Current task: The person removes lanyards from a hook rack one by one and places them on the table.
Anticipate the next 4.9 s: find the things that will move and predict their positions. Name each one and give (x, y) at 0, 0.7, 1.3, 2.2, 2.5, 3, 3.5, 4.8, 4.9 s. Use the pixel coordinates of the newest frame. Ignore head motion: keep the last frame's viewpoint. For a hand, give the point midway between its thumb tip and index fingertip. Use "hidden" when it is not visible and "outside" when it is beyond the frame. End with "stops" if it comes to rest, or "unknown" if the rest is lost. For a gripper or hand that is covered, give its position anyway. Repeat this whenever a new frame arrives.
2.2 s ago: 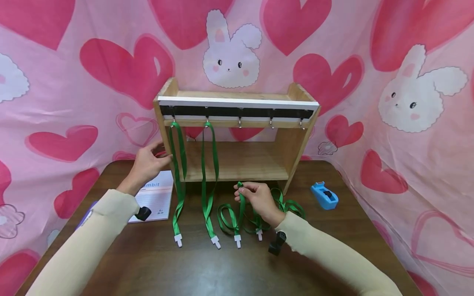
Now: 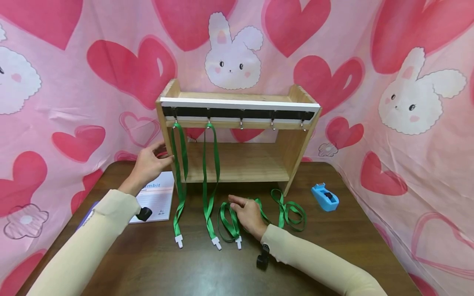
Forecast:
green lanyard with white clip: (211, 183) (211, 183) (211, 183) (211, 183) (211, 183) (209, 184) (205, 184) (204, 191) (203, 193)
right hand: (229, 202) (234, 190) (242, 155) (222, 132) (210, 129) (202, 129) (197, 129) (200, 142) (199, 145)

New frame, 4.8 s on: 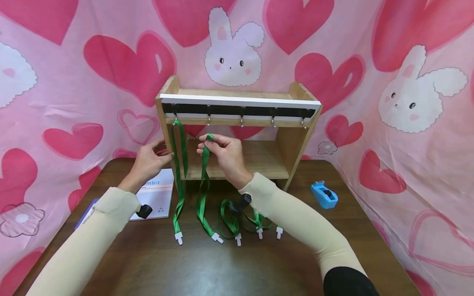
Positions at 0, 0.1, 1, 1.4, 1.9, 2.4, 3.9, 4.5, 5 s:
green lanyard with white clip: (204, 189) (203, 191) (201, 207) (202, 214) (203, 222) (202, 226) stops
right hand: (200, 139) (200, 142) (197, 180) (197, 197) (198, 214) (201, 215) stops

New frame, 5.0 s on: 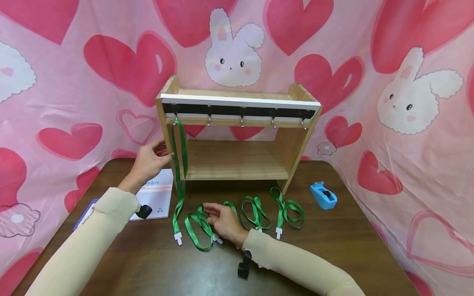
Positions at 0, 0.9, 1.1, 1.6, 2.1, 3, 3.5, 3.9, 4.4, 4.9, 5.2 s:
green lanyard with white clip: (180, 180) (180, 180) (180, 180) (180, 180) (180, 180) (178, 180) (179, 180) (179, 181) (179, 183) (176, 190) (174, 197)
right hand: (203, 214) (217, 175) (220, 163) (209, 143) (188, 132) (167, 128) (167, 125) (169, 127) (168, 129) (160, 146) (159, 162)

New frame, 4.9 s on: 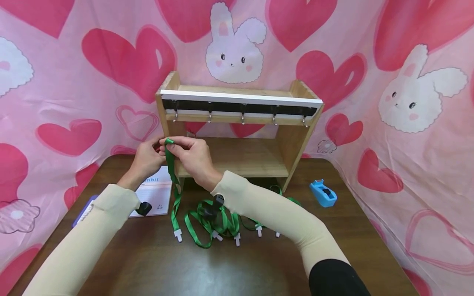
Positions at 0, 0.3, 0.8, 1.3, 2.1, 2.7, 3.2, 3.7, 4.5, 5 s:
green lanyard with white clip: (176, 187) (174, 194) (171, 205) (171, 215) (169, 225) (169, 230) (169, 230) (171, 229) stops
right hand: (160, 143) (159, 159) (157, 180) (157, 194) (154, 210) (155, 214) (157, 215) (160, 214) (163, 220) (162, 220)

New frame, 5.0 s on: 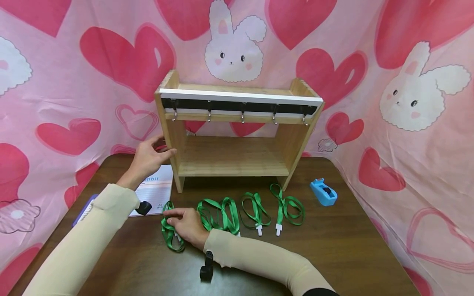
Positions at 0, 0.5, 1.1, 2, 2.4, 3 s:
right hand: (162, 220) (161, 213) (176, 198) (223, 181) (245, 174) (281, 164)

